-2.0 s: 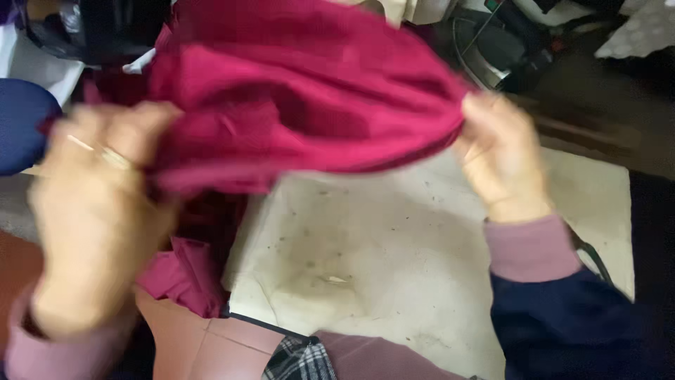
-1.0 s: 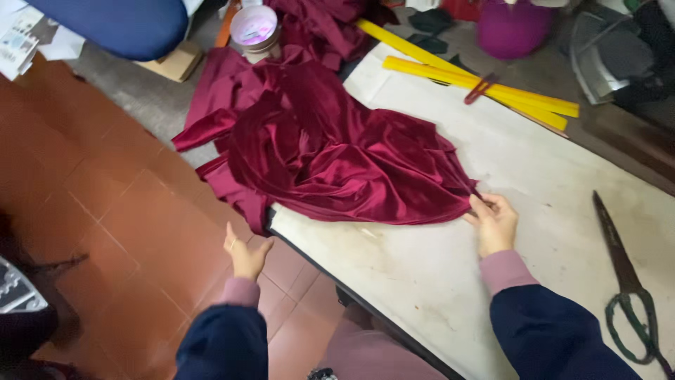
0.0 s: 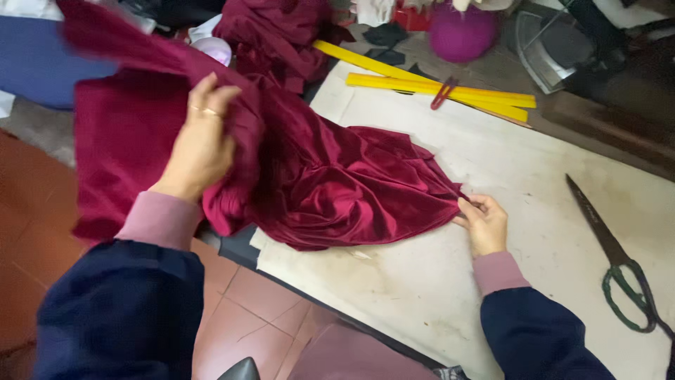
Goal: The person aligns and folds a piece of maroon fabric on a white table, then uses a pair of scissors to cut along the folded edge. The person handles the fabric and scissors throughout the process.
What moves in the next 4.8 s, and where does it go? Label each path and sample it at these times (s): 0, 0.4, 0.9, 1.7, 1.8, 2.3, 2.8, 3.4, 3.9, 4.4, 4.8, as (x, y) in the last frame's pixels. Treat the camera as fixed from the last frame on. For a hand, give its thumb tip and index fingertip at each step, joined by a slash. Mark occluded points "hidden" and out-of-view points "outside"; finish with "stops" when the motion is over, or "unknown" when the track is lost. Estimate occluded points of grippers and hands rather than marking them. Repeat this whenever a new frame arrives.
maroon velvet garment: (280, 169) (293, 165) (298, 165) (319, 134) (300, 141) (298, 177) (296, 166) (295, 168) (297, 168) (297, 174) (295, 176)
left hand: (224, 139)/(237, 91) (313, 183)/(318, 167) (336, 139)/(332, 139) (285, 68)/(279, 68) (257, 81)/(249, 83) (344, 107)/(342, 101) (316, 201)/(316, 189) (306, 198)/(309, 195) (306, 200)/(305, 197) (333, 240)/(349, 230) (341, 242)/(339, 238)
right hand: (460, 198)/(467, 197) (457, 203)/(462, 202) (456, 201)/(459, 199) (479, 162)/(488, 153) (446, 168)/(449, 161) (432, 192)/(432, 189) (431, 199)/(433, 197) stops

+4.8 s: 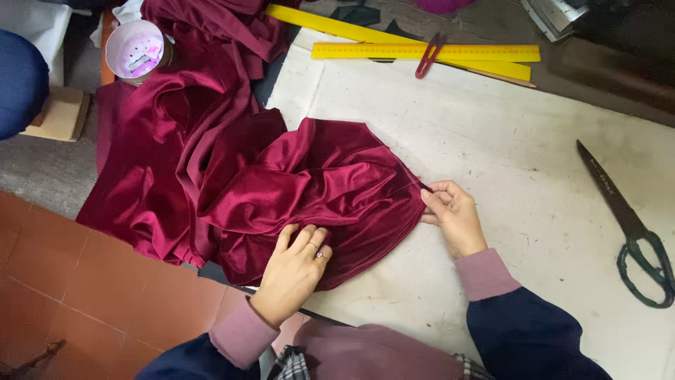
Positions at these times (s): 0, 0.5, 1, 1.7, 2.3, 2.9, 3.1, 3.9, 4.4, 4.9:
left hand: (325, 258)/(324, 251) (350, 285)/(354, 284) (379, 236)/(374, 226) (408, 203)/(406, 184) (385, 179)/(382, 147) (327, 132)/(332, 128) (341, 111)/(349, 104) (288, 184)/(293, 181) (326, 100)/(318, 102) (343, 153)/(335, 138)
right hand: (422, 192)/(424, 192) (422, 193)/(422, 193) (422, 206)/(425, 199) stops

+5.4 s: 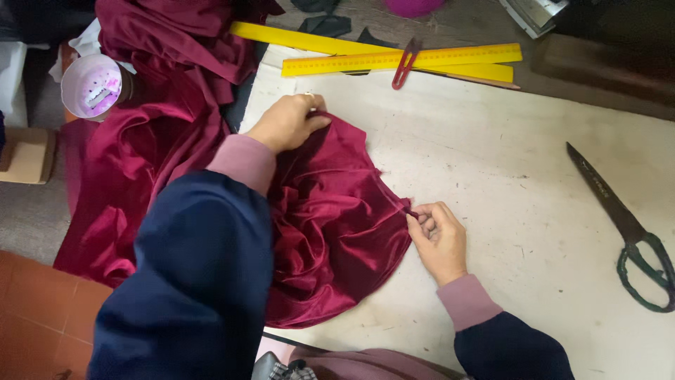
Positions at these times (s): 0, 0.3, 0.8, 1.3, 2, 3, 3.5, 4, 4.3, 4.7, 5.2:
left hand: (329, 119)/(326, 114) (325, 136)/(313, 125) (271, 159)/(266, 150) (276, 132)/(280, 125) (328, 169)/(324, 163) (317, 141)/(311, 129) (308, 131)/(304, 112) (325, 192)/(332, 170) (326, 187)/(337, 171) (347, 199)/(344, 182) (347, 211)/(358, 165)

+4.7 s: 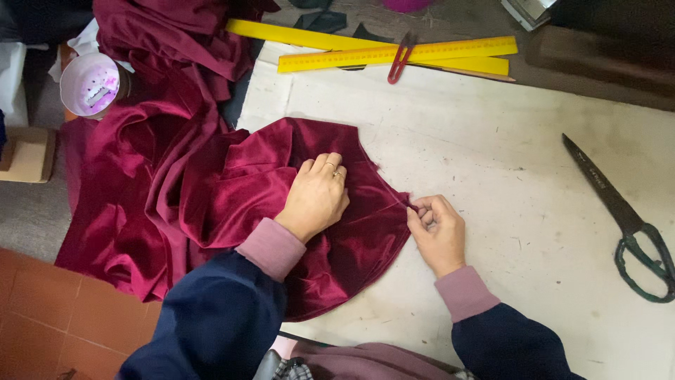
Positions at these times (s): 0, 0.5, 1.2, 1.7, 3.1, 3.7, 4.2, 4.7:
maroon velvet garment: (243, 196) (243, 195) (246, 200) (251, 205) (267, 203) stops
left hand: (344, 195)/(341, 178) (345, 207)/(355, 161) (383, 267)/(387, 247) (394, 266)/(384, 257) (408, 234)/(411, 224) (410, 235)/(414, 223) (373, 267)/(373, 262) (383, 272)/(376, 269)
right hand: (412, 211)/(416, 208) (412, 213)/(418, 209) (411, 210)/(415, 212) (412, 209)/(417, 210) (433, 227)/(420, 221) (432, 226)/(417, 216) (433, 222)/(414, 214) (427, 222)/(413, 214)

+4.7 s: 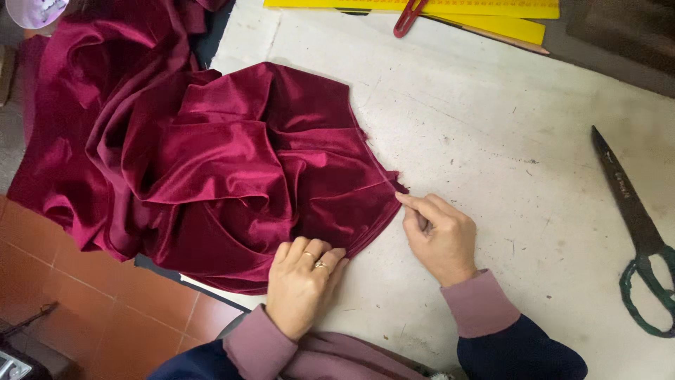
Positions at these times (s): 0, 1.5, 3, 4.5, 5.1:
left hand: (351, 256)/(343, 251) (354, 262)/(354, 256) (357, 259)/(373, 233) (386, 235)/(392, 203) (380, 232)/(392, 203)
right hand: (412, 206)/(397, 195) (393, 217)/(395, 198) (394, 219)/(395, 198) (424, 218)/(405, 211) (431, 215)/(409, 205)

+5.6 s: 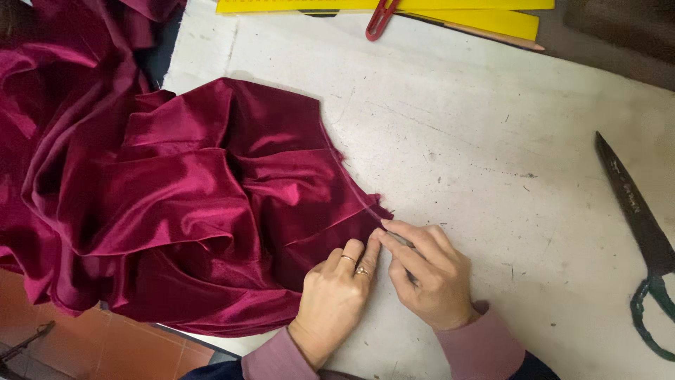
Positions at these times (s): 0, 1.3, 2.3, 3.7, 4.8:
left hand: (366, 264)/(374, 232) (366, 270)/(376, 232) (359, 260)/(376, 231) (361, 277)/(371, 241) (335, 222)/(326, 218)
right hand: (406, 244)/(377, 234) (414, 245)/(389, 233) (415, 244)/(386, 232) (394, 244)/(377, 229) (367, 239)/(374, 233)

